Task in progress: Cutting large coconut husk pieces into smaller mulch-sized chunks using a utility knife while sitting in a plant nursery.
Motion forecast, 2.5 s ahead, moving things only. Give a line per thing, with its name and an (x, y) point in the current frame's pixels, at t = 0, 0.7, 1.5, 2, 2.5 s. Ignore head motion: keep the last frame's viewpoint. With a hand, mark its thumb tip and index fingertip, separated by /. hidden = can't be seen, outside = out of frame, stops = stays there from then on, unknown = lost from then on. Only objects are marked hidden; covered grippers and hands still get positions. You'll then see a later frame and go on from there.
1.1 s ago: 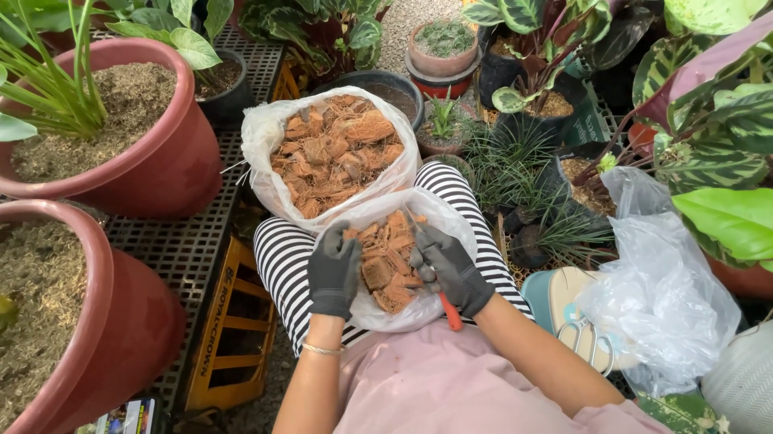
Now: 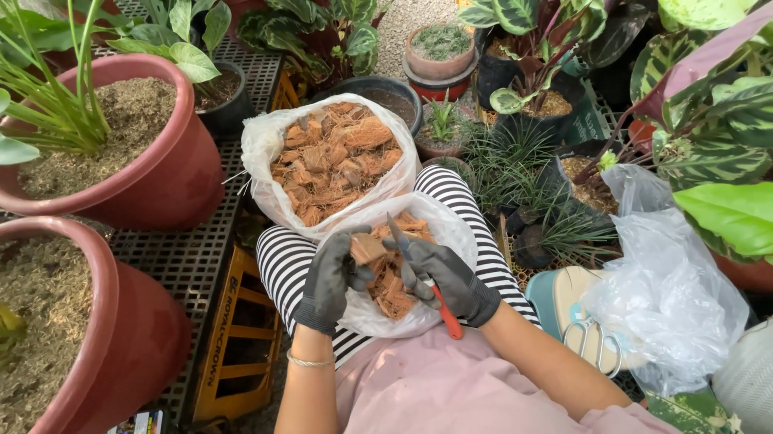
red-handled utility knife: (434, 289) (426, 287) (422, 302) (441, 270) (436, 297)
square brown coconut husk piece: (367, 248) (367, 234) (339, 238) (326, 230) (381, 243)
left hand: (348, 235)/(360, 230) (350, 232)/(363, 202) (312, 243)/(323, 208) (308, 225)/(312, 199) (368, 242)/(375, 218)
right hand: (408, 243)/(402, 269) (415, 245)/(399, 247) (403, 257)/(384, 264) (432, 230)/(417, 227) (419, 262)/(402, 231)

